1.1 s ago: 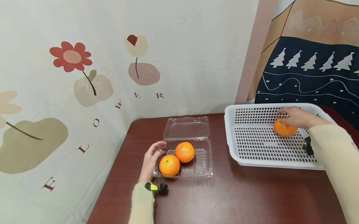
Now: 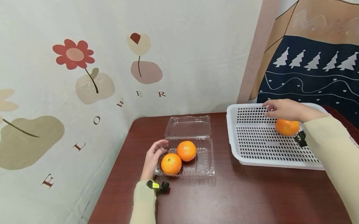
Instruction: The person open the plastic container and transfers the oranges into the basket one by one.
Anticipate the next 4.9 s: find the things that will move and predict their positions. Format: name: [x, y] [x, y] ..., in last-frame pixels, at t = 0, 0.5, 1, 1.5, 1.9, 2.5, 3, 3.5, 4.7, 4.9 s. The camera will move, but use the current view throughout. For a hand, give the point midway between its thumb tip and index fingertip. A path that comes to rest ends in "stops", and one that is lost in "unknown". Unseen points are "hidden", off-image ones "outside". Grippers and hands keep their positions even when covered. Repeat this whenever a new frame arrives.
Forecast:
right hand: [258, 111] [248, 110] [236, 112] [230, 119] [220, 122] [210, 133] [200, 140] [192, 149] [184, 152] [184, 151]

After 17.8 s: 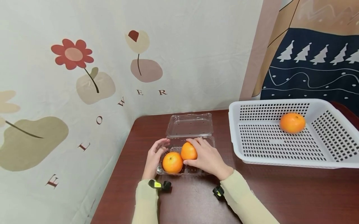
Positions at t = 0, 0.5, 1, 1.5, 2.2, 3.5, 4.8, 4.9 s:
orange: [190, 152] [190, 150] [191, 150] [192, 150] [192, 147] [194, 143] [207, 135] [209, 134]
right hand: [180, 151] [180, 150] [181, 150] [181, 149] [182, 146] [183, 142] [197, 134] [198, 133]

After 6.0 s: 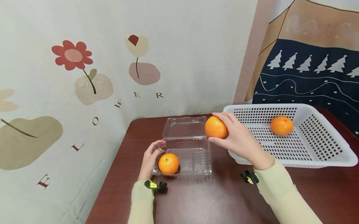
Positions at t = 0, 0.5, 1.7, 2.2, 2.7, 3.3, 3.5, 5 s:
orange: [217, 128] [219, 126] [227, 122] [232, 119] [239, 116] [243, 116] [244, 116] [259, 116]
right hand: [206, 128] [209, 126] [217, 122] [222, 119] [229, 115] [234, 117] [235, 117] [250, 117]

